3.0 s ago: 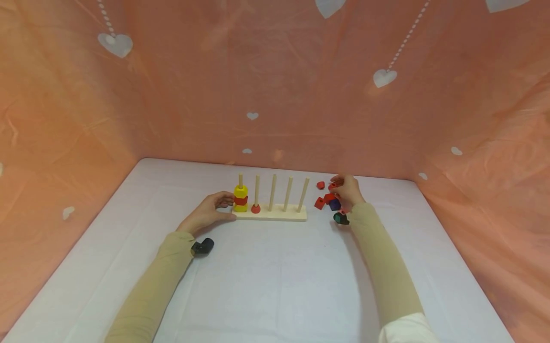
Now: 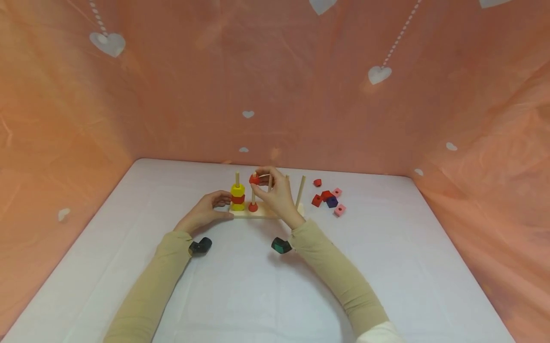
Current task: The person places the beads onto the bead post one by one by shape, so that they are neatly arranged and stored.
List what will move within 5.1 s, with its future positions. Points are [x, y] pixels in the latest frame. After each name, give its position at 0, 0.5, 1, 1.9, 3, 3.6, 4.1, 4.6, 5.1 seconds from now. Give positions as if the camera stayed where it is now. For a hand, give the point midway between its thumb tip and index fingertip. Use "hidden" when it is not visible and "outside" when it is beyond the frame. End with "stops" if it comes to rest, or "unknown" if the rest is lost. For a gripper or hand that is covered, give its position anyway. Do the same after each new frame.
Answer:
orange-red rounded bead: [254, 180] [254, 193] [253, 202] stops
right hand: [251, 179] [250, 192] [249, 202] [283, 210] [317, 180] [312, 182] [308, 186] stops

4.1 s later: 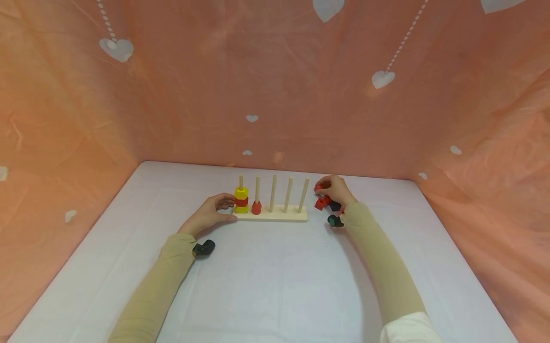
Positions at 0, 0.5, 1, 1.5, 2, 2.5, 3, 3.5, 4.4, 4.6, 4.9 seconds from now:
orange-red rounded bead: [318, 189] [316, 190] [317, 189] [320, 187] [323, 186] [323, 180] [308, 165] [275, 168] [265, 175] [262, 173] [260, 175]
right hand: [312, 189] [310, 191] [311, 190] [314, 187] [318, 187] [318, 181] [305, 166] [272, 170] [259, 174] stops

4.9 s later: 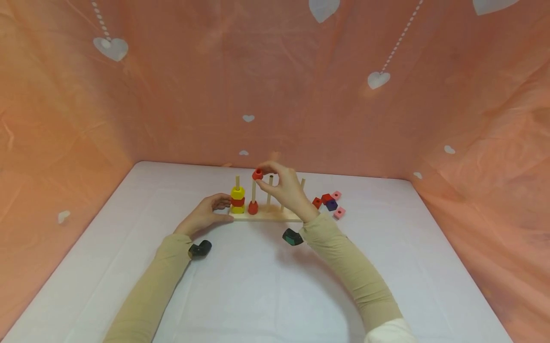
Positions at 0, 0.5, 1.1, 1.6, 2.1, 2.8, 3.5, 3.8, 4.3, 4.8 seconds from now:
orange-red rounded bead: [258, 175] [255, 176] [254, 177] [254, 193] [254, 200] stops
right hand: [253, 175] [249, 176] [249, 175] [250, 192] [255, 202] [301, 220] [338, 211] [333, 211] stops

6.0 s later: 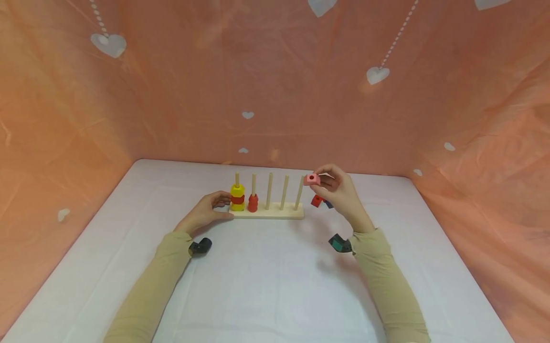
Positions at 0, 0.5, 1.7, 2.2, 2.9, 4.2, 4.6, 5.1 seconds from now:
pink trapezoid bead: [312, 179] [280, 172] [270, 172] [268, 187] [267, 204] stops
right hand: [309, 182] [278, 173] [266, 172] [266, 186] [266, 205] [299, 207] [330, 189] [335, 187]

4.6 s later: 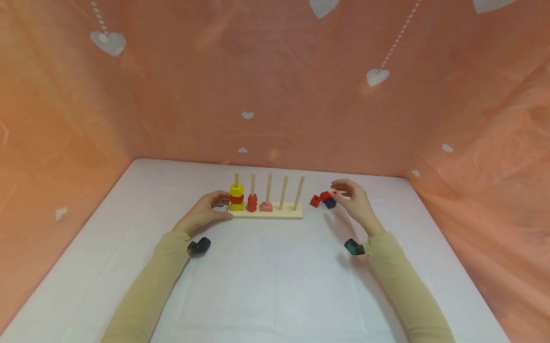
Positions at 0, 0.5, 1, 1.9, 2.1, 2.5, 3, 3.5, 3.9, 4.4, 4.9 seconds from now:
pink trapezoid bead: [335, 193] [335, 193] [335, 193] [340, 195] [343, 189] [339, 176] [322, 166] [298, 161] [276, 167] [271, 169] [270, 172]
right hand: [329, 190] [334, 187] [329, 189] [334, 195] [337, 187] [334, 175] [319, 166] [294, 163] [274, 168] [268, 170] [267, 173]

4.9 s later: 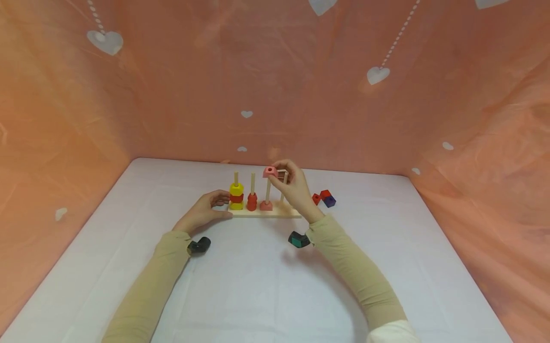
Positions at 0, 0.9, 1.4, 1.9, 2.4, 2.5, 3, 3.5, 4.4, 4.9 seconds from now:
pink trapezoid bead: [270, 171] [266, 200] stops
red square bead: [316, 198] [316, 198] [316, 198] [316, 198] [316, 198] [316, 198] [316, 198] [316, 198] [313, 200] [318, 185]
right hand: [267, 172] [265, 199] [268, 201] [285, 211] [313, 204] [317, 202] [317, 197] [314, 197] [311, 198] [315, 183]

